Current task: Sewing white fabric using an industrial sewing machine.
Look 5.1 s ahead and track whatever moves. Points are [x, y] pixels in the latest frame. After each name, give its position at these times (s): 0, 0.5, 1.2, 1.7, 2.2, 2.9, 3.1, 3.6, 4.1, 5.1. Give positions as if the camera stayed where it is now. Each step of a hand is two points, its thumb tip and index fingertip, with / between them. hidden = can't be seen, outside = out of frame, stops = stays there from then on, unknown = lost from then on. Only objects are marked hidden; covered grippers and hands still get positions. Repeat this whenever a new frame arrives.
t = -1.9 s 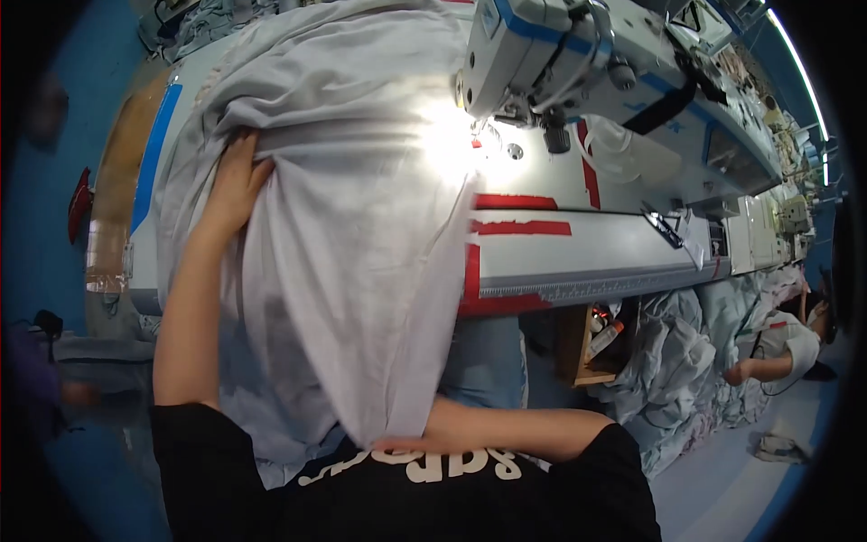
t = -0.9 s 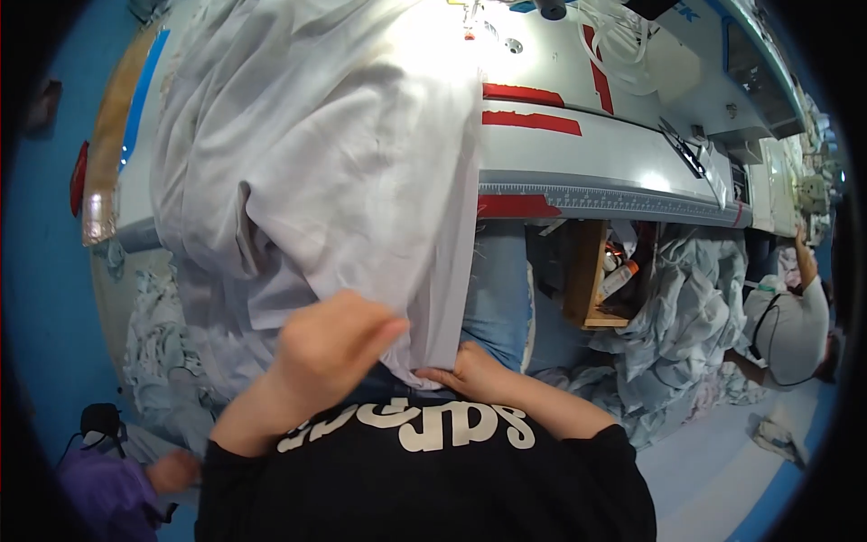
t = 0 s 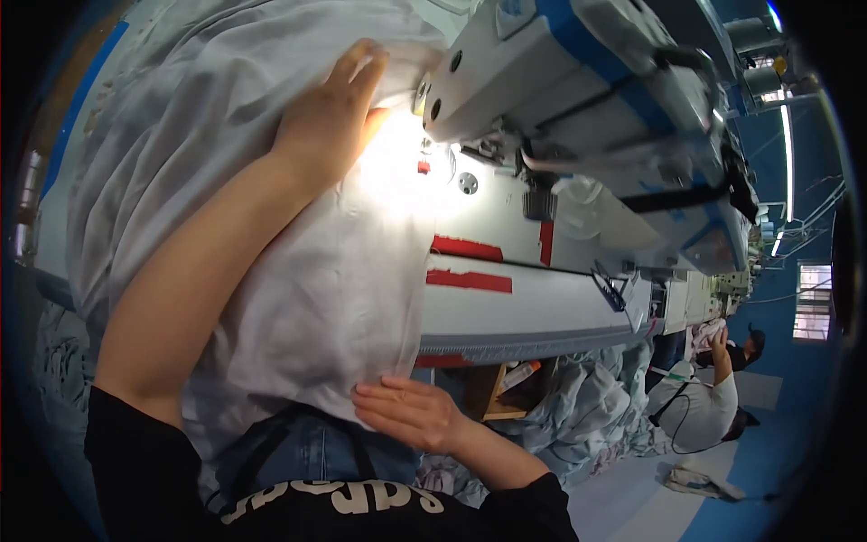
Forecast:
large white fabric: [284, 230] [304, 175] [316, 151] [245, 212] [253, 226] [110, 339] [135, 382] [230, 274] [238, 267] [243, 268]
left hand: [380, 106]/[380, 67] [417, 29]/[391, 23] outside [168, 236]/[152, 191] [289, 8]/outside unknown
right hand: [378, 417]/[367, 408] [389, 399]/[379, 389] [405, 298]/[395, 299] [409, 283]/[394, 279] [164, 440]/[155, 401] [417, 120]/[276, 51] [296, 380]/[186, 297] [289, 504]/[272, 472] [295, 466]/[284, 451] [362, 489]/[363, 482]

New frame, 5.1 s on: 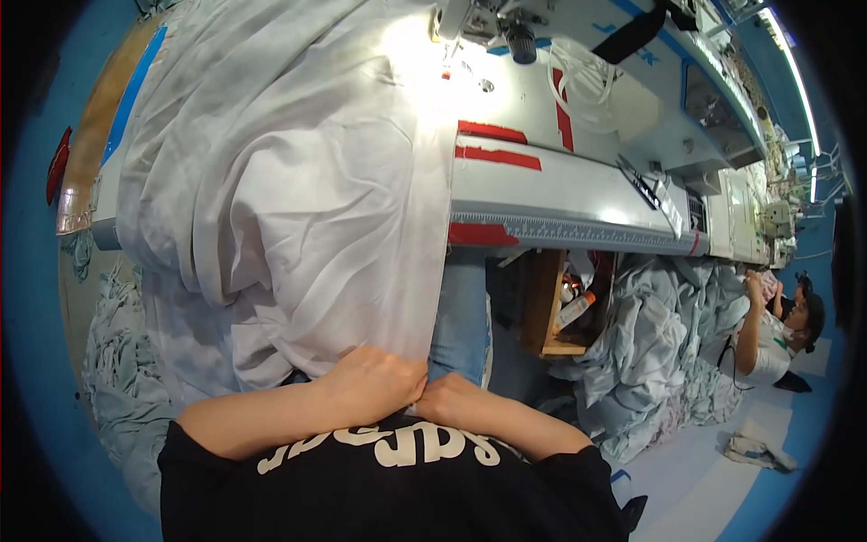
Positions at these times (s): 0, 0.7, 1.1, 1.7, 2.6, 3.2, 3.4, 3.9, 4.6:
large white fabric: [305, 196] [343, 114] [351, 87] [347, 84] [323, 101] [307, 137] [315, 139] [295, 160] [301, 159]
left hand: [420, 385]/[402, 380] [417, 18]/[398, 13] outside outside [259, 22]/[247, 15] [281, 131]/[289, 69] [312, 195]/[322, 134] [321, 279]/[318, 265] [416, 350]/[406, 342]
right hand: [421, 420]/[422, 413] [433, 319]/[422, 305] [443, 263]/[430, 251] [443, 167]/[432, 171] [428, 155]/[402, 141] [318, 345]/[314, 323] [351, 371]/[346, 373] [372, 377]/[379, 380] [452, 286]/[445, 252]

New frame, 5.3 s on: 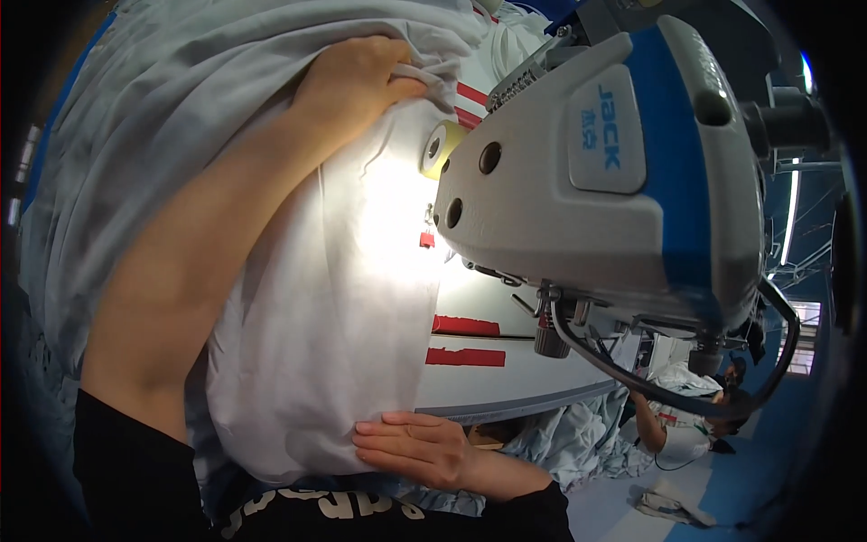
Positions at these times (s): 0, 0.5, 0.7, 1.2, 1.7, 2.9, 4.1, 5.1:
large white fabric: [291, 237] [301, 214] [270, 208] [231, 261] [257, 344] [225, 326] [295, 236] [310, 172]
left hand: [420, 89]/[399, 73] [415, 36]/[395, 25] [426, 61]/[409, 17] [160, 113]/[155, 108] [288, 127]/[288, 65] [328, 492]/[306, 498] [413, 96]/[393, 72] [420, 4]/outside
right hand: [377, 460]/[364, 446] [383, 406]/[372, 397] [383, 411]/[377, 374] [383, 375]/[373, 363] [216, 540]/[166, 447] [307, 504]/[321, 503] [366, 470]/[358, 460] [391, 387]/[380, 381]

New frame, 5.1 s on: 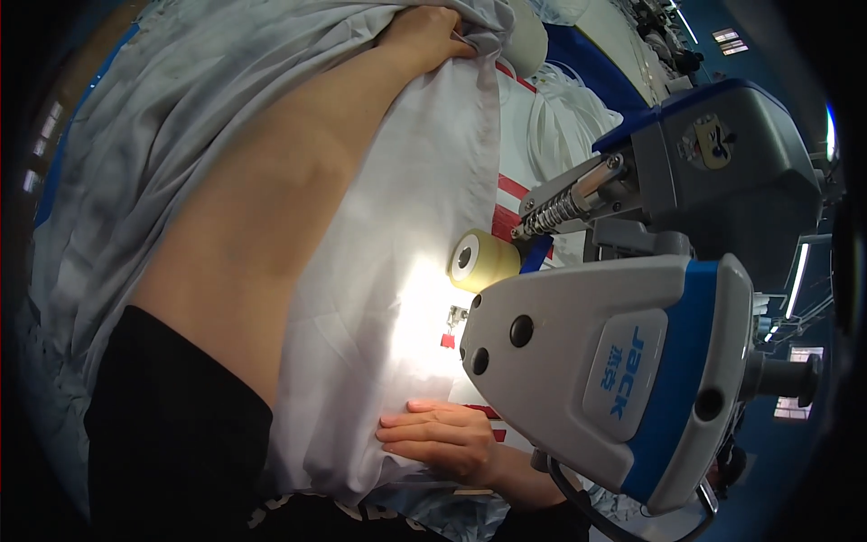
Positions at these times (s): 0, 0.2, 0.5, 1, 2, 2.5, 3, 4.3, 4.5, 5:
large white fabric: [339, 244] [329, 266] [259, 284] [266, 319] [225, 354] [225, 351] [287, 347] [298, 266] [260, 317] [233, 341]
left hand: [459, 57]/[440, 33] [470, 41]/[451, 25] [201, 390]/[142, 314] [276, 33]/[272, 18] [316, 500]/[299, 504] [332, 526]/[320, 518] [409, 197]/[402, 153] [447, 56]/[434, 31] [423, 137]/[415, 57] [278, 483]/[274, 452]
right hand: [400, 452]/[390, 444] [402, 440]/[393, 435] [391, 435]/[384, 434] [361, 438]/[390, 383] [282, 520]/[285, 515] [361, 532]/[367, 523] [346, 512]/[333, 503] [382, 475]/[361, 465] [387, 465]/[369, 462] [323, 494]/[302, 482]

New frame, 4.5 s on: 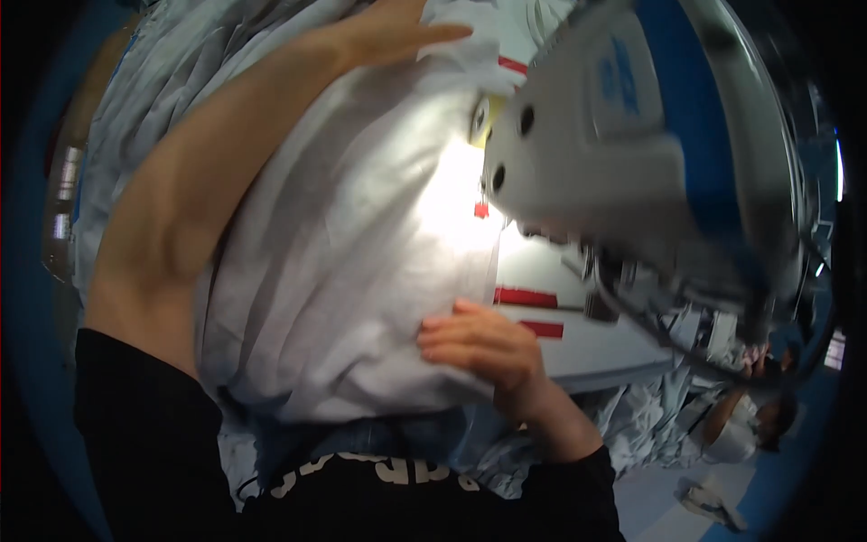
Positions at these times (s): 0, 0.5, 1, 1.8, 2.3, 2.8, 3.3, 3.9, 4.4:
large white fabric: [312, 217] [287, 252] [280, 272] [288, 276] [285, 303] [323, 229] [325, 181] [301, 171] [331, 128]
left hand: [442, 48]/outside [333, 386]/[325, 330] [370, 426]/[380, 415] [394, 436]/[414, 423] [414, 443]/[426, 436] [288, 113]/[271, 82] [325, 22]/[302, 7] [409, 295]/[425, 208] [422, 324]/[457, 270]
right hand: [452, 361]/[433, 361] [388, 414]/[366, 406] [403, 419]/[382, 414] [412, 421]/[390, 408] [447, 414]/[440, 405] [443, 401]/[429, 391] [463, 330]/[446, 318] [465, 299]/[447, 274] [616, 265]/[631, 262]

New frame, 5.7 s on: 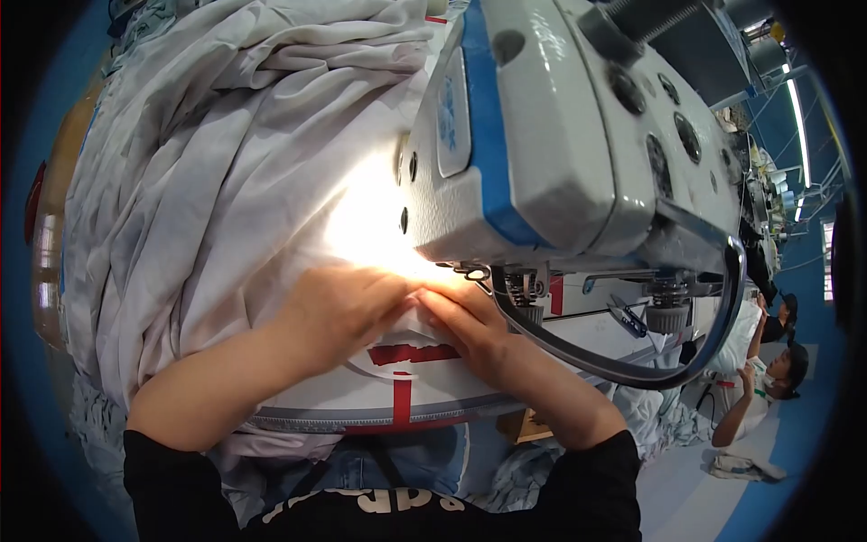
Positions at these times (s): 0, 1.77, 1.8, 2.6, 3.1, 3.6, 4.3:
large white fabric: [244, 196] [247, 197] [247, 199] [237, 201] [232, 209] [237, 201] [209, 262]
left hand: [408, 309]/[408, 295] [380, 304]/[415, 284] [381, 303]/[417, 283] [382, 255]/[399, 245] [372, 264]/[388, 255] [377, 261]/[391, 252] [101, 334]/[86, 313]
right hand: [440, 325]/[432, 301] [455, 319]/[435, 294] [454, 316]/[434, 289] [491, 257]/[482, 228] [514, 236]/[510, 209] [526, 238]/[525, 213] [340, 463]/[335, 409]

